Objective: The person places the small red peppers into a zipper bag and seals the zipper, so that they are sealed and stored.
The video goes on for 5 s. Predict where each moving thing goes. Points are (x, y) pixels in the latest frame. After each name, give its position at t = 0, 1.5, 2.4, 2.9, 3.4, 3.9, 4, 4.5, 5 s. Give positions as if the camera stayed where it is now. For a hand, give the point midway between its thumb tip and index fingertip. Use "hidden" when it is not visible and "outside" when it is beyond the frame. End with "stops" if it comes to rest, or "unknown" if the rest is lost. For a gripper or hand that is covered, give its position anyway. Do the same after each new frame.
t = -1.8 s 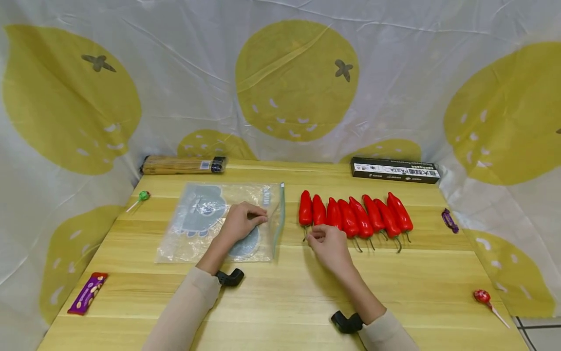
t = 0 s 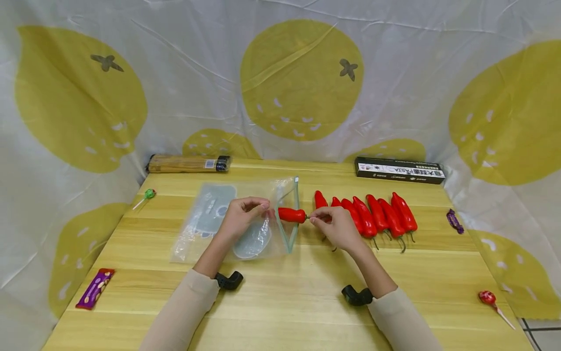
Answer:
small red pepper: (288, 214) (265, 210) (265, 210) (265, 210) (265, 210) (265, 210) (265, 210) hidden hidden
small red pepper: (321, 202) (321, 202) (321, 202) (315, 209) (315, 206) (308, 207) (301, 214) (270, 221) (267, 222)
right hand: (304, 220) (303, 195) (317, 230) (319, 230) (331, 226) (331, 224) (324, 226) (291, 221) (300, 214)

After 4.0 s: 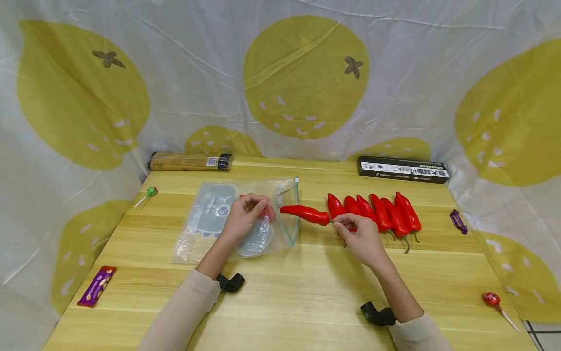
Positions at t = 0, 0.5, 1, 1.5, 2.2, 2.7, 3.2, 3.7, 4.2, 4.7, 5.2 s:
small red pepper: (306, 214) (273, 221) (270, 222) (267, 222) (263, 231) stops
small red pepper: (336, 208) (336, 208) (336, 208) (336, 208) (336, 208) (336, 208) (336, 208) (333, 217) (312, 216) (285, 214) (274, 213)
right hand: (328, 225) (294, 220) (303, 214) (304, 209) (295, 203) (327, 220) (340, 240) (340, 241) (331, 234) (305, 223) (291, 215)

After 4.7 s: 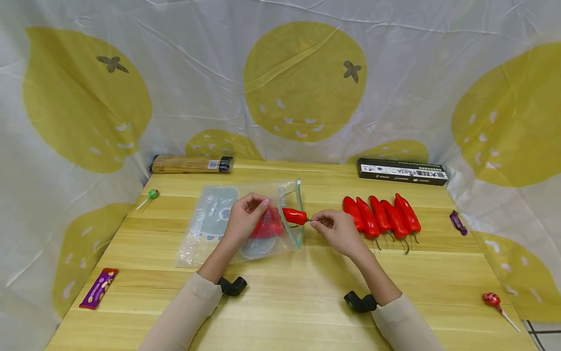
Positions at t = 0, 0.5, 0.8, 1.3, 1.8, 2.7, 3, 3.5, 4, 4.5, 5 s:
small red pepper: (286, 214) (275, 214) (272, 215) (272, 215) (271, 212) stops
small red pepper: (352, 213) (352, 213) (352, 213) (352, 213) (352, 213) (352, 213) (352, 213) (349, 214) (346, 214) (330, 219) (298, 205)
left hand: (264, 202) (266, 203) (263, 203) (262, 203) (261, 202) (259, 206) (252, 206) (250, 206) (251, 206) stops
right hand: (306, 224) (292, 216) (303, 207) (313, 210) (307, 202) (334, 216) (354, 229) (361, 240) (354, 243) (356, 230) (326, 216)

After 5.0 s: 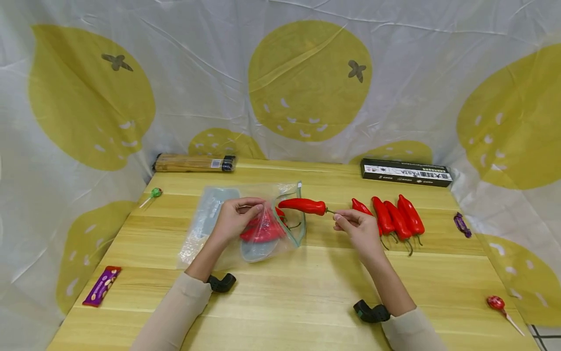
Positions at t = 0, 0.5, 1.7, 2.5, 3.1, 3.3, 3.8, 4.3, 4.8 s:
small red pepper: (303, 206) (276, 208) (268, 207) hidden hidden hidden hidden hidden hidden
small red pepper: (362, 209) (362, 209) (362, 209) (362, 209) (369, 220) (367, 220) (345, 219) (305, 226) (282, 222)
right hand: (329, 216) (300, 212) (304, 199) (355, 222) (373, 243) (374, 242) (364, 232) (324, 226) (297, 220)

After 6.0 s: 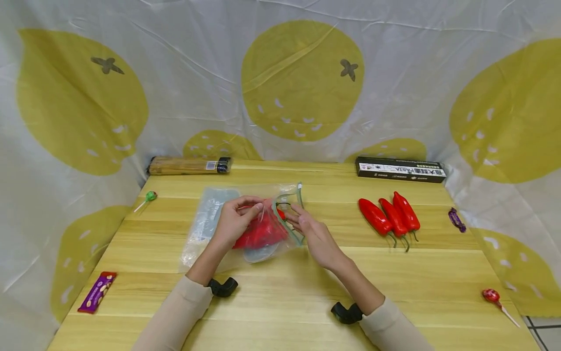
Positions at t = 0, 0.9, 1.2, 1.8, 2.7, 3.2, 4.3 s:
small red pepper: (375, 216) (375, 216) (375, 216) (368, 211) (280, 215) (269, 216) hidden
right hand: (289, 212) (370, 227) (387, 239) (385, 231) (300, 221) (282, 219) (281, 214)

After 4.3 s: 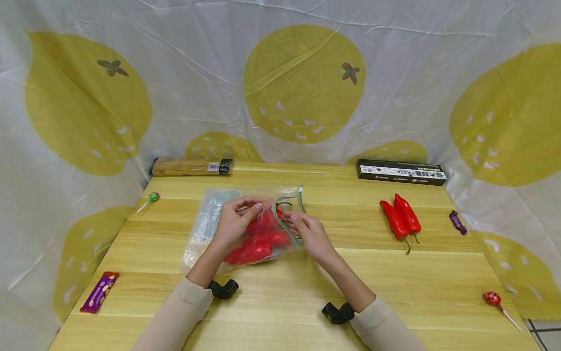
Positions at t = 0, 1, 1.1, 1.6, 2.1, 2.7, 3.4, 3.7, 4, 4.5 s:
small red pepper: (394, 220) (394, 220) (394, 220) (392, 220) (396, 212) (337, 213) (287, 222) (275, 221) stops
right hand: (283, 215) (398, 231) (403, 234) (398, 243) (406, 233) (359, 229) (306, 230) (293, 225) (305, 221) (315, 230)

